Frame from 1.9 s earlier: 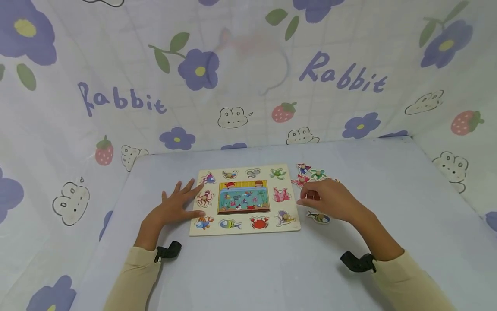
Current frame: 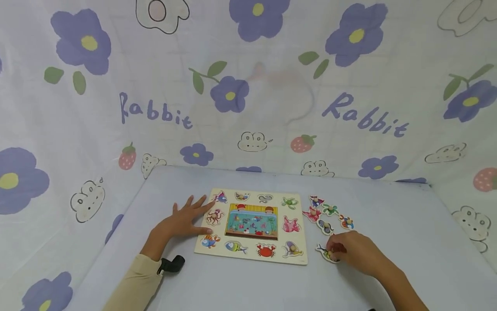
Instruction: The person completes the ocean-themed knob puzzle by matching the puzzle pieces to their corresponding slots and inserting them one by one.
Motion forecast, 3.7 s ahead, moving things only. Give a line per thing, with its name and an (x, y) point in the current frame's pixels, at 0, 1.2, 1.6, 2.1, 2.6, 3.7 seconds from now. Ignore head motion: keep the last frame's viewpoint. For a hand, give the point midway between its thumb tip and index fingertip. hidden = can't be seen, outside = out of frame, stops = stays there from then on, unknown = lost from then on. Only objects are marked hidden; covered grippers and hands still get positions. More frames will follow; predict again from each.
blue striped fish puzzle piece: (327, 254) (329, 258) (329, 258) (326, 258) (318, 252) (290, 243)
right hand: (325, 247) (325, 248) (325, 249) (323, 248) (317, 244) (291, 238)

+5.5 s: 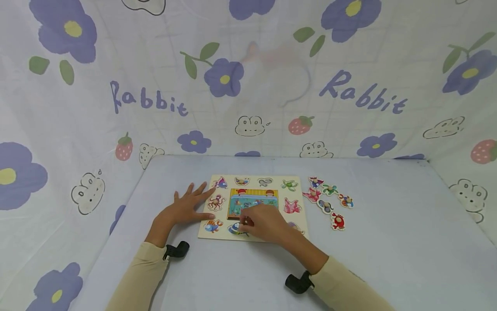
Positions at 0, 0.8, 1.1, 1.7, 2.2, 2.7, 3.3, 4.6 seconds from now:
right hand: (245, 222) (241, 224) (240, 224) (240, 224) (240, 225) (242, 224) (266, 219) (319, 215)

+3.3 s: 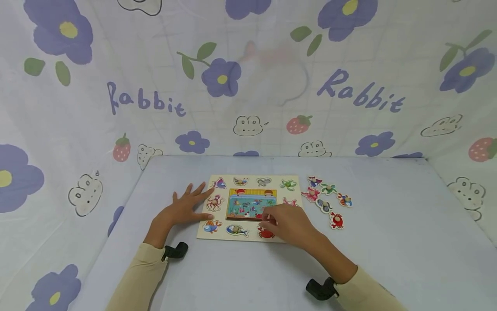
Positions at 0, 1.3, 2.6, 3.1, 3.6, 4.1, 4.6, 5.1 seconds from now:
red crab puzzle piece: (336, 221) (336, 221) (336, 221) (338, 221) (337, 222) (336, 225) (336, 225) (324, 222)
right hand: (265, 219) (318, 215) (334, 216) (333, 213) (332, 214) (331, 217) (331, 217) (322, 216)

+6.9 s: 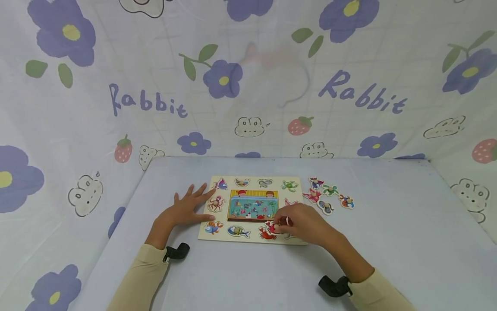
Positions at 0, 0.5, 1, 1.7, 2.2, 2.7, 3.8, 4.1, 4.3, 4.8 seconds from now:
right hand: (276, 222) (272, 226) (270, 226) (269, 227) (269, 228) (270, 226) (312, 199) (321, 199) stops

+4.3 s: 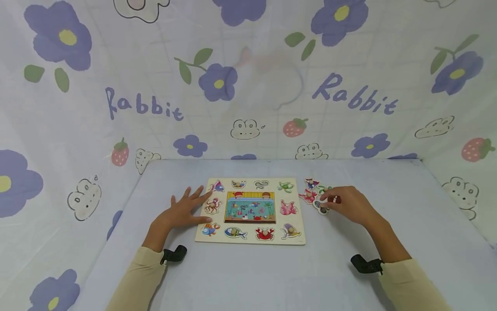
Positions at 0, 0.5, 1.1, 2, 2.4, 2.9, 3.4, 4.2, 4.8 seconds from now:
gray clam puzzle piece: (321, 206) (320, 206) (321, 206) (322, 208) (321, 205) (313, 203) (302, 195) (280, 188) (270, 186)
right hand: (319, 199) (319, 201) (319, 201) (320, 203) (320, 201) (314, 200) (303, 192) (282, 186) (273, 184)

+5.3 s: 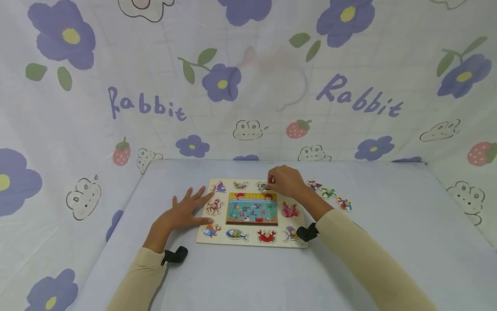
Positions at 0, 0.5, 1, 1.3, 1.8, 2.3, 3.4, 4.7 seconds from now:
right hand: (270, 184) (267, 184) (266, 184) (266, 184) (266, 184) (275, 182) (310, 195) (342, 197)

